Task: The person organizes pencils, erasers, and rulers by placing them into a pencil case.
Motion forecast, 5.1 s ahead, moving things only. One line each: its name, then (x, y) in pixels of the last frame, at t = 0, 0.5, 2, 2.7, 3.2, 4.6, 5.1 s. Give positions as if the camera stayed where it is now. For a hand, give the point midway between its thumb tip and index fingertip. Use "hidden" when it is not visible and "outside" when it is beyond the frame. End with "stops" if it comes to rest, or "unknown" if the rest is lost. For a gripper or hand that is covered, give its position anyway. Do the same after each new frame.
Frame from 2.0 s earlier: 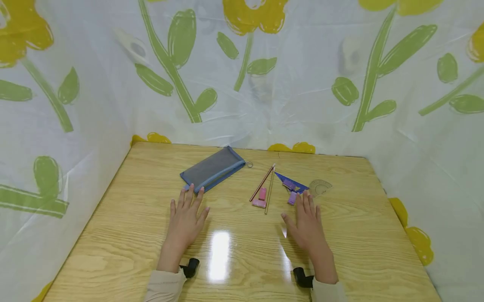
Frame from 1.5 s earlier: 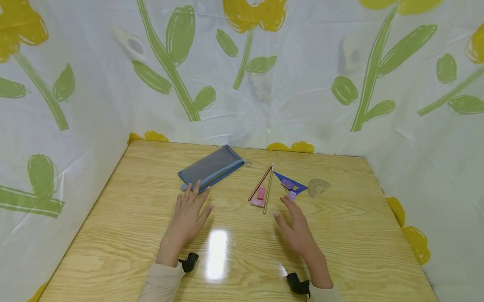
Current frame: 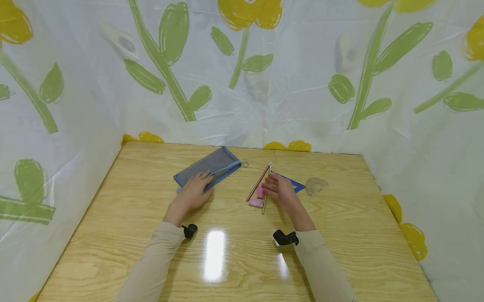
blue mesh pencil case: (209, 168) (214, 170) (215, 172) stops
red pencil: (259, 183) (259, 183) (251, 180) (252, 180) (254, 179) (250, 170) (249, 159)
left hand: (213, 183) (213, 181) (205, 174) (205, 177) (202, 175) stops
right hand: (270, 175) (269, 168) (248, 175) (249, 173) (250, 173) (251, 162) (250, 153)

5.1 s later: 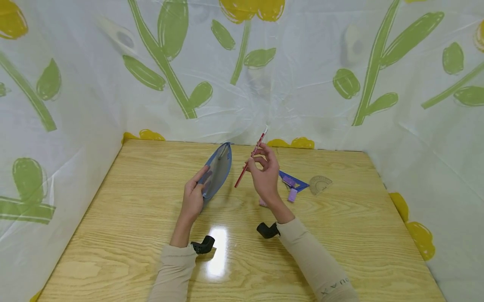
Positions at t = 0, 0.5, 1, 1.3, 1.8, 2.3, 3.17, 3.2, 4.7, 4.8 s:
red pencil: (251, 157) (243, 152) (230, 159) (227, 160) (223, 163) (218, 173) (214, 174) stops
right hand: (252, 151) (244, 146) (229, 153) (224, 156) (220, 158) (218, 160) (217, 163) (218, 164) (252, 186) (255, 186)

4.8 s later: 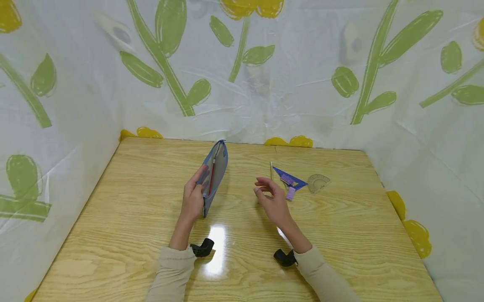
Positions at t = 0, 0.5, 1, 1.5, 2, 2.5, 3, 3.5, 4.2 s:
bright pink eraser: (265, 184) (265, 184) (265, 184) (261, 189) (261, 189) (259, 186) (255, 184) (246, 179) (230, 165)
right hand: (254, 184) (262, 182) (262, 187) (258, 191) (258, 192) (256, 188) (251, 187) (241, 183) (226, 168)

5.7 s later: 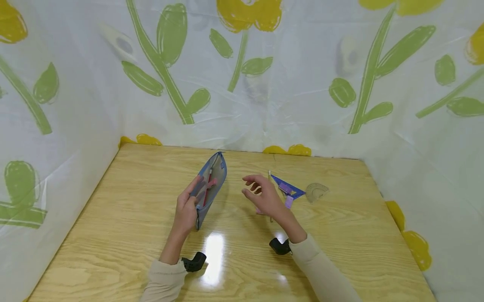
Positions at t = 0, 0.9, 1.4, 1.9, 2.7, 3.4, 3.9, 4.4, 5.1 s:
light pink eraser: (259, 211) (259, 211) (262, 211) (262, 212) (260, 204) (247, 192) (229, 182) (218, 181) (207, 195)
right hand: (240, 186) (259, 211) (263, 216) (265, 217) (261, 207) (248, 195) (229, 183) (219, 182) (221, 186)

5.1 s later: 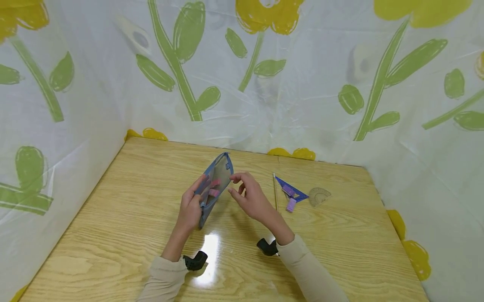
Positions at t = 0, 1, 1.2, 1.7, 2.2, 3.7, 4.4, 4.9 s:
right hand: (227, 185) (248, 191) (253, 192) (270, 191) (273, 190) (270, 195) (269, 194) (267, 190)

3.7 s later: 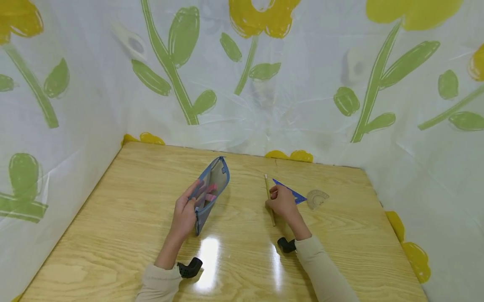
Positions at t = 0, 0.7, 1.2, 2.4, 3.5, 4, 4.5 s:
yellow pencil: (271, 200) (270, 200) (267, 195) (254, 195) (252, 177) (238, 174) (217, 187)
right hand: (267, 198) (267, 196) (265, 193) (254, 192) (259, 176) (245, 172) (232, 174)

